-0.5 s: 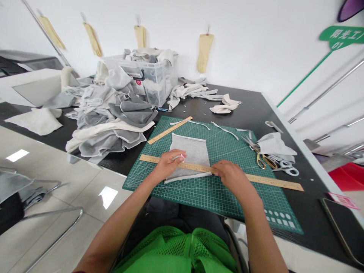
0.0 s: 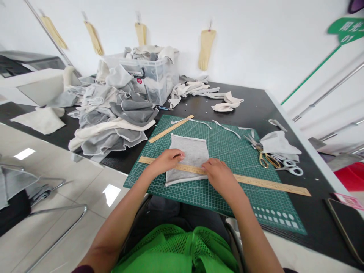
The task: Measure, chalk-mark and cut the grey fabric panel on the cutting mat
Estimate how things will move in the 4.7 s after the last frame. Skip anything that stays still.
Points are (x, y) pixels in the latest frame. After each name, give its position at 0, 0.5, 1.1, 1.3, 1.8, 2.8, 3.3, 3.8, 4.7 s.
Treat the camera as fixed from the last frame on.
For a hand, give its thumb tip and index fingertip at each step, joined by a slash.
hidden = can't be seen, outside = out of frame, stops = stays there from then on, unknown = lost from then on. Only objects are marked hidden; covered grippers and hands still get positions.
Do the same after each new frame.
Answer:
long wooden ruler: (216, 174) (219, 183) (220, 181) (220, 183) (222, 187) (225, 189) (227, 187) (226, 184) (222, 183)
grey fabric panel: (189, 159) (189, 159) (190, 158) (190, 159) (192, 160) (192, 160) (192, 156) stops
left hand: (183, 157)/(183, 161) (185, 155)/(185, 160) (180, 154)/(183, 158) (181, 155)/(182, 159) (182, 158)/(186, 161) (185, 162)/(188, 164) (189, 155)/(191, 157) (193, 156)/(191, 157) (197, 195)/(198, 185)
right hand: (207, 169)/(203, 170) (213, 179)/(202, 177) (216, 181)/(203, 178) (218, 182)/(203, 178) (217, 185)/(203, 183) (225, 190)/(218, 187) (202, 175)/(199, 171) (205, 174)/(201, 168) (221, 186)/(218, 183)

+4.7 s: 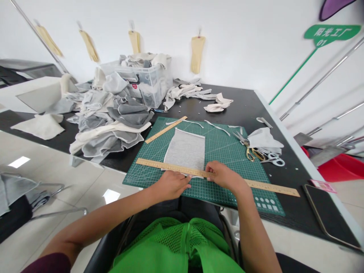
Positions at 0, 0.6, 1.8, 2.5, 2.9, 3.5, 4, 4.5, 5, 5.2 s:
left hand: (189, 187)/(191, 178) (192, 189)/(194, 178) (201, 196)/(198, 178) (197, 195)/(194, 182) (175, 185)/(171, 171) (167, 171)/(163, 172) (167, 159)/(170, 155) (166, 159)/(167, 157) (166, 160)/(165, 162) (168, 158)/(166, 160)
right hand: (211, 178)/(208, 176) (212, 179)/(207, 176) (212, 179)/(207, 176) (194, 173)/(192, 174) stops

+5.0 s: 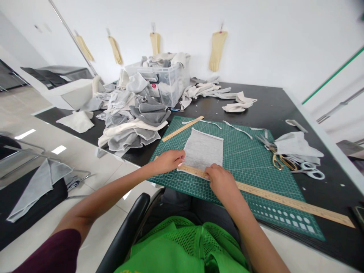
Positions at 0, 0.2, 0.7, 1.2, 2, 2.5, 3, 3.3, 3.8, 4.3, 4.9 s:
left hand: (182, 160)/(182, 162) (184, 158)/(182, 160) (182, 163)/(187, 165) (180, 159)/(184, 164) (182, 161)/(185, 163) (182, 157)/(188, 154) (182, 158)/(184, 159) stops

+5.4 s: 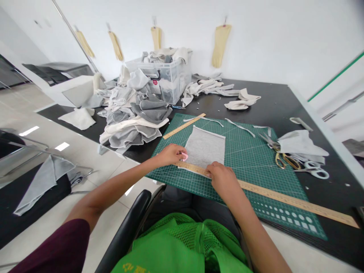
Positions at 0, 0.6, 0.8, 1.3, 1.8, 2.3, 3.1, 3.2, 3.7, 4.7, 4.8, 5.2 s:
grey fabric panel: (205, 150) (205, 150) (205, 150) (205, 150) (205, 150) (205, 149) (199, 162) (207, 177) (210, 190) (205, 187) stops
pink tailor's chalk: (185, 157) (185, 156) (184, 154) (185, 154) (206, 173) hidden hidden hidden (189, 182) (188, 176) (188, 175) (188, 173)
left hand: (185, 157)/(186, 157) (185, 157)/(186, 157) (186, 155)/(186, 155) (187, 153)/(186, 154) (204, 173)/(206, 174) (216, 189)/(217, 189) (200, 177)/(202, 177) (205, 190)/(205, 190) (189, 183)/(195, 183) (173, 173)/(179, 168) (171, 172)/(176, 168) (186, 172)/(191, 169)
right hand: (213, 172)/(209, 175) (212, 173)/(209, 175) (212, 173)/(209, 175) (212, 172)/(209, 175) (215, 173)/(212, 173) (217, 165)/(216, 169) (217, 167)/(212, 162) (215, 168)/(211, 164) (205, 172)/(207, 172) (216, 173)/(216, 174) (215, 171)/(214, 170) (216, 171)/(211, 169)

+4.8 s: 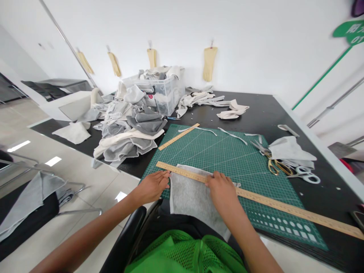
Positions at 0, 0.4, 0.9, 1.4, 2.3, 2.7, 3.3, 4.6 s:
long wooden ruler: (238, 191) (238, 191) (237, 191) (237, 192) (224, 170) (223, 170) (223, 169) (223, 173)
grey fabric panel: (200, 199) (200, 199) (198, 199) (203, 198) (198, 184) (198, 182) (198, 181) (197, 184)
pink tailor's chalk: (183, 187) (183, 185) (171, 175) (183, 180) (183, 165) (187, 179) (177, 175) (179, 179)
left hand: (166, 185)/(171, 180) (181, 184)/(186, 180) (171, 175)/(174, 173) (183, 180)/(183, 180) (184, 165)/(183, 165) (188, 179)/(186, 181) (179, 175)/(178, 177) (179, 178)/(180, 176)
right hand: (210, 181)/(209, 181) (211, 182)/(206, 179) (210, 183)/(205, 181) (219, 188)/(220, 184) (223, 172)/(219, 167) (209, 176)/(210, 177) (233, 177)/(232, 167) (221, 175)/(222, 171)

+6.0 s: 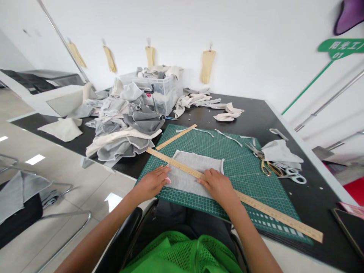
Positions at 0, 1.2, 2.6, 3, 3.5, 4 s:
long wooden ruler: (219, 186) (223, 192) (220, 191) stops
pink tailor's chalk: (168, 180) (164, 185) (189, 177) (191, 183) (193, 193) (194, 195)
left hand: (169, 181)/(173, 174) (161, 186)/(165, 186) (189, 176)/(190, 180) (192, 181)/(192, 186) (194, 192)/(193, 194) (194, 195)/(193, 196)
right hand: (200, 181)/(206, 179) (216, 191)/(213, 191) (214, 215)/(214, 201) (231, 210)/(232, 201) (229, 195)/(225, 188) (230, 197)/(225, 189)

